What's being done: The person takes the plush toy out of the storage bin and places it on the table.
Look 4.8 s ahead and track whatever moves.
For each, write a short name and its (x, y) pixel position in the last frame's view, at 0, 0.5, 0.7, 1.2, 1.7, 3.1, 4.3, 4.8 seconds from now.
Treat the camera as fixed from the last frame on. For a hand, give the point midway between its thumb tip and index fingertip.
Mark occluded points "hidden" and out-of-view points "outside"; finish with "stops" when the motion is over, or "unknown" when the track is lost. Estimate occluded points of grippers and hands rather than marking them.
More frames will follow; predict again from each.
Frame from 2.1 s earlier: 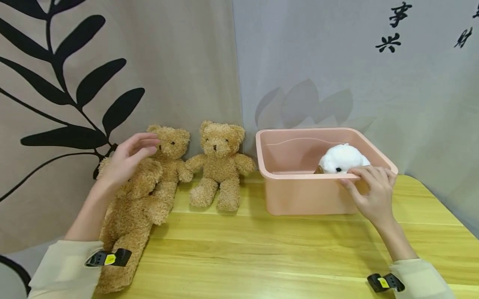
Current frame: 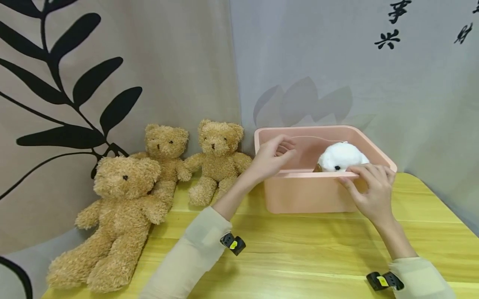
white plush dog in red hoodie: (343, 159) (343, 159) (343, 159) (344, 158) (340, 159) (332, 160) (295, 119) (259, 110)
left hand: (291, 148) (315, 145) (326, 147) (336, 154) (330, 159) (321, 147) (274, 94) (235, 84)

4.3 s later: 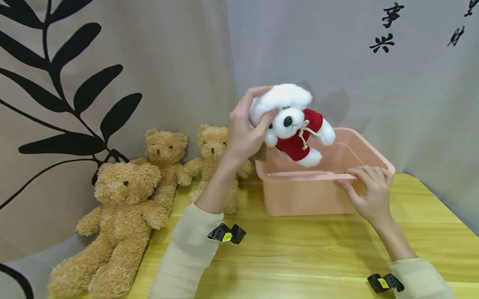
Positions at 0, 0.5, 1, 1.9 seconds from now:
white plush dog in red hoodie: (292, 123) (255, 115) (225, 140) (201, 203)
left hand: (270, 99) (232, 90) (206, 114) (193, 178)

